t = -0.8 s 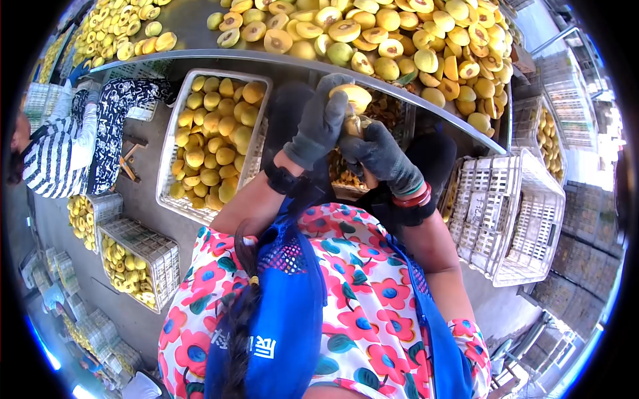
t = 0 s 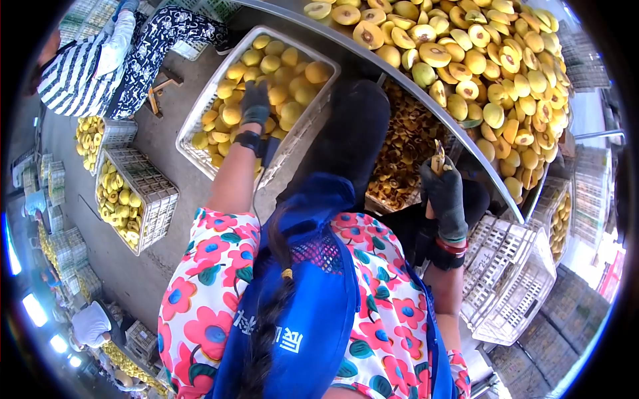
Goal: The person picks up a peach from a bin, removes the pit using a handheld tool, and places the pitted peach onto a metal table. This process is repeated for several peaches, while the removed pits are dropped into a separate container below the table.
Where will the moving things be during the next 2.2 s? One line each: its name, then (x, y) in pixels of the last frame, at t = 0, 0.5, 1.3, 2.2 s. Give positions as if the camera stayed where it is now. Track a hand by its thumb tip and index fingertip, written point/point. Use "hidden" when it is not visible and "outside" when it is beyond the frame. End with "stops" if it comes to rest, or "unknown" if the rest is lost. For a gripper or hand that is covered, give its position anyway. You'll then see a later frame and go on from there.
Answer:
handheld pitting tool: (438, 165) (426, 156) (430, 159) (449, 170)
yellow peach half: hidden hidden (373, 37) (447, 134)
left hand: (266, 82)/(254, 82) (245, 92)/(236, 85) (379, 37)/(365, 19) (453, 139)/(452, 117)

